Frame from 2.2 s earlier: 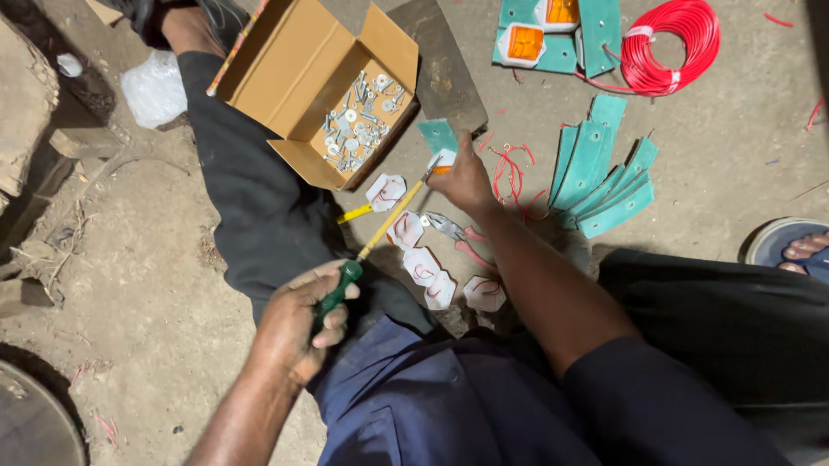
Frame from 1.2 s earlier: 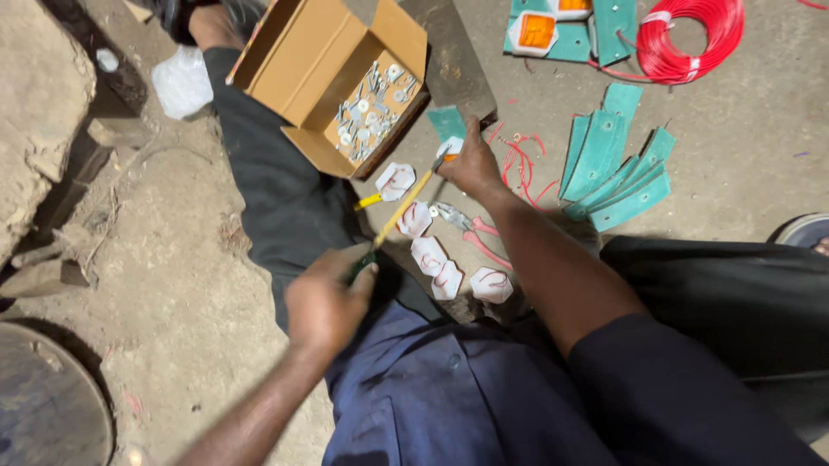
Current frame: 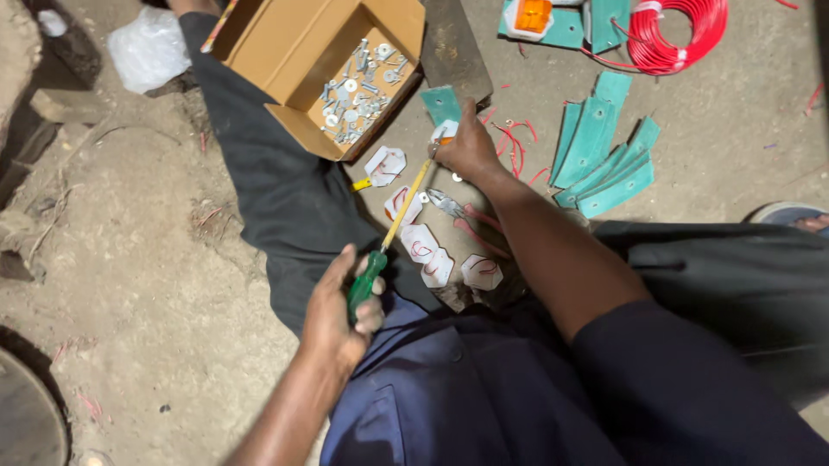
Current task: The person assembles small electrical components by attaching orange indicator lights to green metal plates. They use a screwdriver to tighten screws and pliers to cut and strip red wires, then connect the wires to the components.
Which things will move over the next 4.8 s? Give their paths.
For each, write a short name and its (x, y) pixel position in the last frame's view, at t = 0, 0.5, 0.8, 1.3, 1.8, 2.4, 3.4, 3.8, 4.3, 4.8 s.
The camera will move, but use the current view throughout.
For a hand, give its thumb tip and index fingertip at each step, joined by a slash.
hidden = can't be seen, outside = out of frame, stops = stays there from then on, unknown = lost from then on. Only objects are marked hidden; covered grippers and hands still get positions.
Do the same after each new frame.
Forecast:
green-handled screwdriver with yellow shaft: (390, 237) (369, 214) (370, 220) (379, 224) (378, 221) (372, 219) (375, 225) (372, 221) (368, 217) (367, 214)
left hand: (376, 263)/(368, 243) (347, 233)/(341, 218) (351, 258)/(342, 238) (348, 258)/(345, 241) (349, 249)/(345, 243) (348, 250)/(345, 236) (356, 244)/(353, 230) (348, 240)/(342, 223) (350, 247)/(342, 219) (343, 242)/(334, 216)

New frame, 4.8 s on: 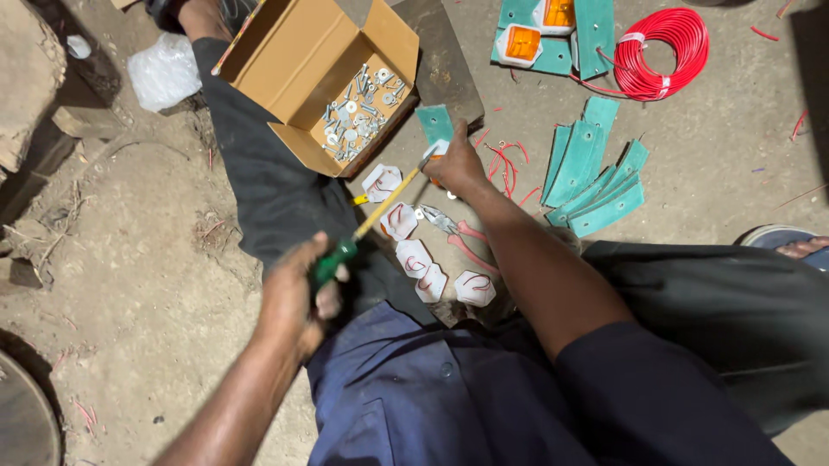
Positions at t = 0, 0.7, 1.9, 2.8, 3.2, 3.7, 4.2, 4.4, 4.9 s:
left hand: (340, 255)/(332, 230) (353, 262)/(349, 241) (348, 261)/(347, 238) (343, 258)/(344, 233) (333, 247)/(341, 251) (341, 249)/(354, 251) (342, 246)/(347, 240) (343, 249)/(341, 232) (351, 250)/(347, 226)
right hand: (426, 167)/(457, 125) (425, 164)/(458, 125) (425, 164)/(459, 117) (422, 162)/(455, 115) (419, 159)/(447, 123) (416, 159)/(443, 132) (415, 158)/(440, 128) (419, 157)/(445, 125) (420, 155)/(446, 123)

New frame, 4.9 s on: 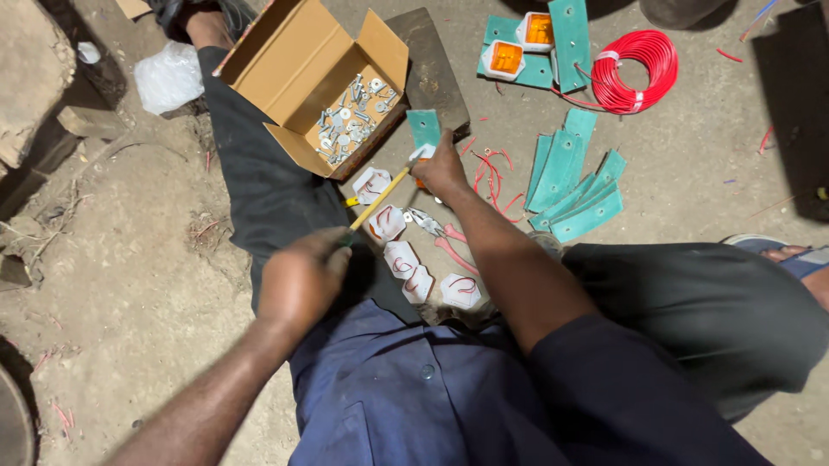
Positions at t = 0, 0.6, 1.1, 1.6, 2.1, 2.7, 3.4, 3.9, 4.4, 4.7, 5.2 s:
green-handled screwdriver with yellow shaft: (356, 224) (353, 221) (351, 213) (352, 212) (352, 217) (348, 208) (356, 226) (356, 230) (357, 229) (350, 212) (353, 217)
left hand: (340, 249)/(337, 226) (335, 259)/(339, 229) (330, 246)/(330, 224) (324, 249)/(332, 227) (324, 253)/(331, 233) (321, 244)/(326, 229) (340, 237)/(335, 220) (331, 240)/(328, 229) (332, 237)/(330, 231) (332, 245)/(338, 222) (335, 256)/(336, 238)

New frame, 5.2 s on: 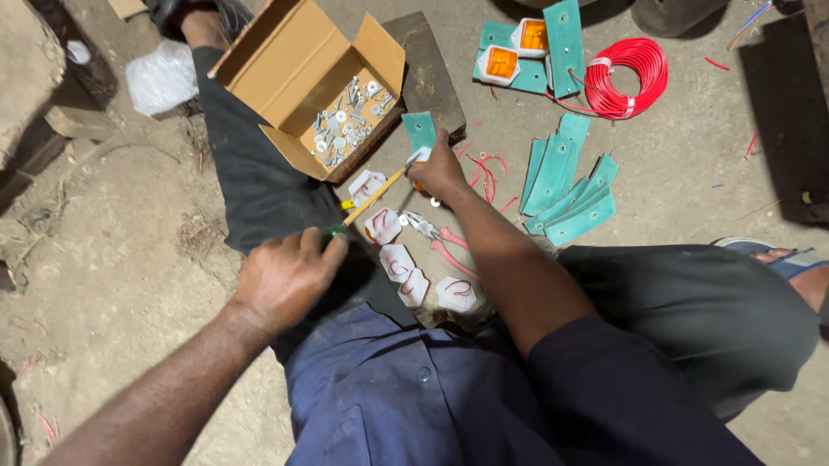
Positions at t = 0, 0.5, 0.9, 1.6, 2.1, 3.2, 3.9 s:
green-handled screwdriver with yellow shaft: (348, 220) (353, 223) (354, 218) (352, 68) (277, 120) (390, 225) (396, 237)
orange indicator light on green plate: (421, 146) (423, 145) (429, 143) (405, 188) (404, 136) (457, 172) (458, 176)
left hand: (330, 259)/(331, 241) (337, 266)/(341, 251) (341, 243)/(337, 225) (370, 146)/(341, 138) (370, 163)/(352, 165) (387, 278)/(368, 251) (385, 292)/(371, 266)
right hand: (412, 173)/(437, 138) (415, 170)/(439, 136) (415, 167)/(440, 132) (407, 211)/(383, 163) (498, 99)/(432, 114) (435, 162)/(457, 135) (436, 160)/(445, 147)

